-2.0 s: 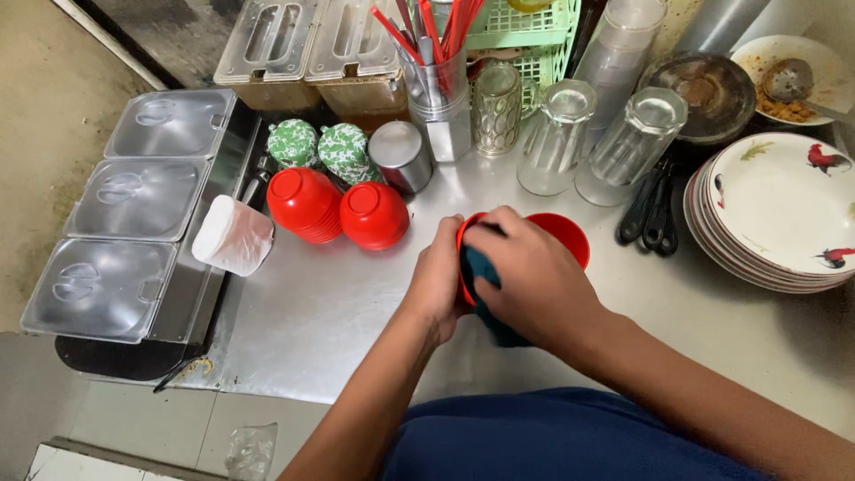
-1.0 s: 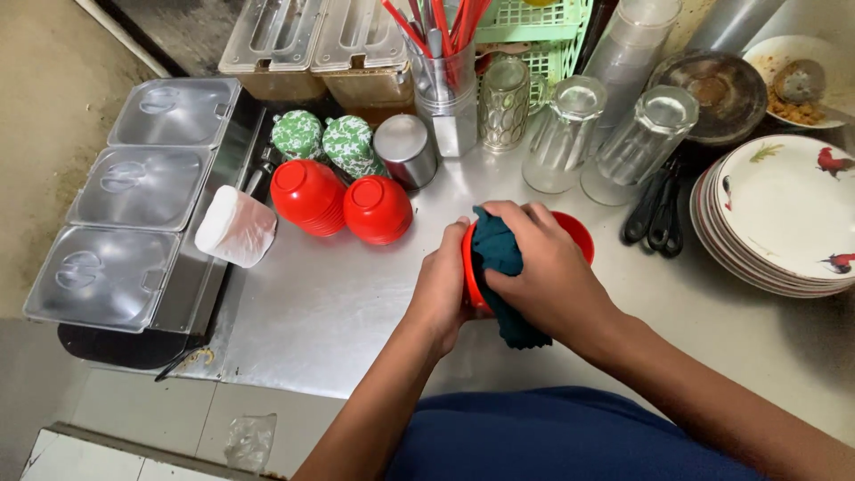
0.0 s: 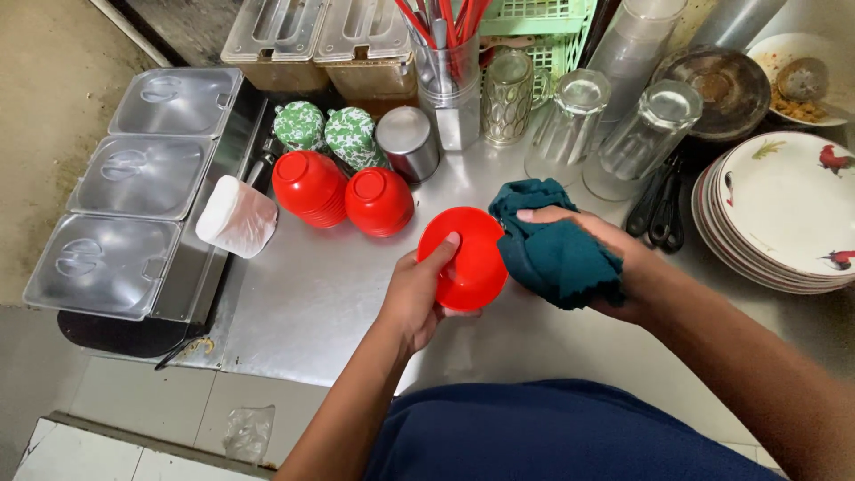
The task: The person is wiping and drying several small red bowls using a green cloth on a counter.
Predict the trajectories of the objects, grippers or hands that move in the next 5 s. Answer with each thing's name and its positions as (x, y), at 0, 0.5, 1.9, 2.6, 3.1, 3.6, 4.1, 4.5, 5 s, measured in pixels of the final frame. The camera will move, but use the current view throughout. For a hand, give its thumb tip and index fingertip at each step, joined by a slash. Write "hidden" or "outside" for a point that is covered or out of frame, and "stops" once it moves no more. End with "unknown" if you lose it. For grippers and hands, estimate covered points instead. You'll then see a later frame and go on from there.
small red bowl: (462, 258) (483, 247) (459, 273) (445, 233) (447, 238) (451, 248) (451, 253) (452, 235) (449, 239)
dark green cloth: (550, 249) (540, 250) (505, 257) (493, 261) (512, 266) (522, 272) (517, 276) (516, 266) (526, 271)
left hand: (450, 233)/(465, 243) (460, 208)/(437, 222) (473, 292)/(473, 268) (431, 202)/(451, 199) (439, 215)/(452, 203) (447, 226)/(461, 210) (448, 226)/(460, 215) (431, 188)/(466, 205) (430, 199)/(456, 212)
right hand: (528, 213)/(507, 220) (534, 219)/(512, 223) (470, 234)/(465, 213) (473, 266)/(465, 221) (479, 243)/(478, 210) (493, 242)/(484, 215) (488, 254)/(487, 216) (494, 247)/(490, 213) (500, 261)/(487, 230)

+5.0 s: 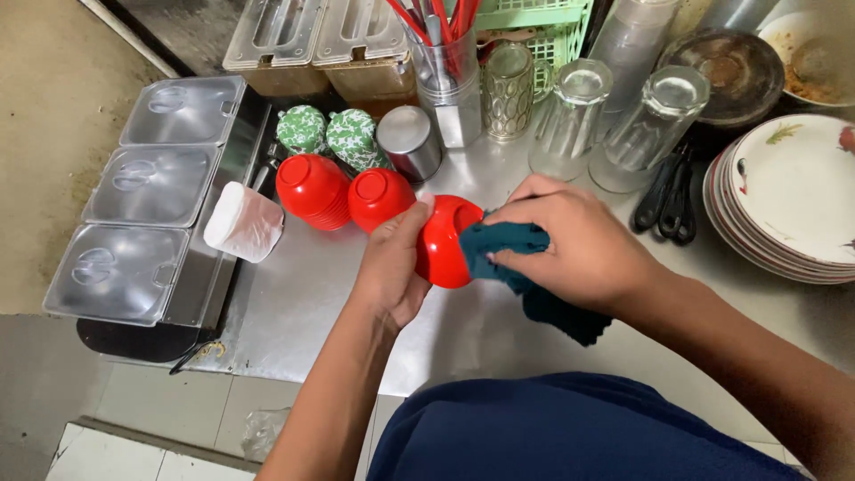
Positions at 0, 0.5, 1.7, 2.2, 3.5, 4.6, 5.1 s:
small red bowl: (449, 240) (463, 255) (464, 273) (464, 286) (465, 281) (455, 240) (457, 287)
dark green cloth: (526, 270) (529, 275) (520, 253) (523, 278) (529, 262) (503, 278) (511, 283)
left hand: (429, 201)/(455, 213) (435, 213)/(463, 219) (386, 205)/(457, 230) (398, 203)/(454, 242) (397, 191)/(465, 213) (410, 201)/(460, 208) (404, 190)/(472, 224)
right hand: (500, 261)/(486, 230) (493, 254)/(479, 230) (473, 219)/(488, 222) (485, 261)/(472, 236) (501, 238)/(479, 216) (470, 271)/(464, 234) (473, 252)/(462, 241)

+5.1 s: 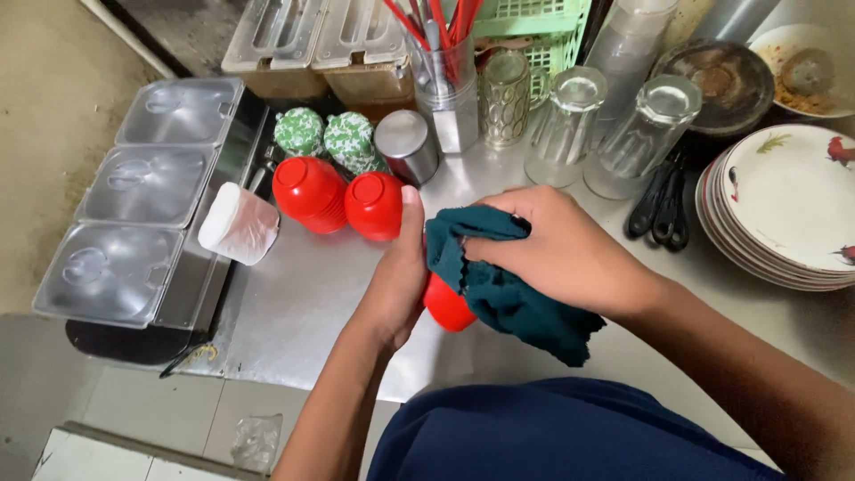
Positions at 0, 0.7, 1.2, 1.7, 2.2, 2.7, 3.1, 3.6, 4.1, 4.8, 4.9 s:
small red bowl: (454, 287) (454, 234) (457, 247) (472, 265) (461, 235) (461, 258) (462, 271) (464, 265) (465, 268) (444, 246) (447, 250)
dark green cloth: (508, 283) (544, 261) (499, 267) (495, 289) (516, 313) (509, 331) (503, 327) (500, 315) (508, 331) (530, 252) (526, 273)
left hand: (404, 189)/(470, 225) (378, 198)/(442, 202) (428, 199)/(492, 207) (474, 227)/(498, 247) (468, 210)/(471, 220) (459, 216)/(469, 240) (446, 222)/(467, 243) (452, 212)/(481, 237) (460, 225)/(472, 249) (422, 233)/(441, 235) (429, 224)/(447, 222)
right hand: (471, 251)/(461, 241) (520, 214)/(508, 227) (467, 218)/(462, 195) (477, 270)/(466, 242) (469, 277)/(464, 288) (469, 303)/(481, 301) (481, 297)/(469, 267) (482, 291)/(473, 262) (485, 316)/(476, 296) (534, 201)/(513, 192) (509, 216)/(483, 212)

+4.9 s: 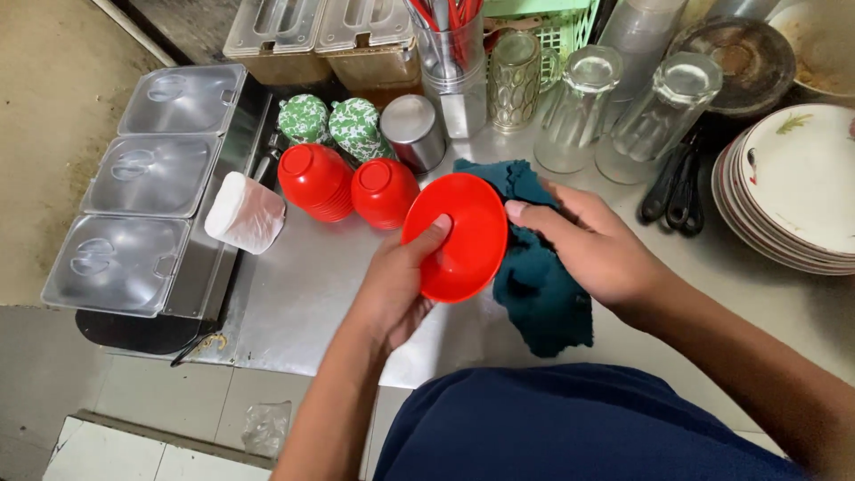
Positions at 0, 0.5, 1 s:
small red bowl: (456, 238) (458, 234) (489, 228)
dark green cloth: (537, 261) (520, 267) (542, 255)
left hand: (436, 212)/(455, 210) (474, 215)/(435, 195) (535, 257)/(498, 185)
right hand: (519, 202)/(493, 198) (496, 230)/(483, 198) (526, 200)/(507, 207)

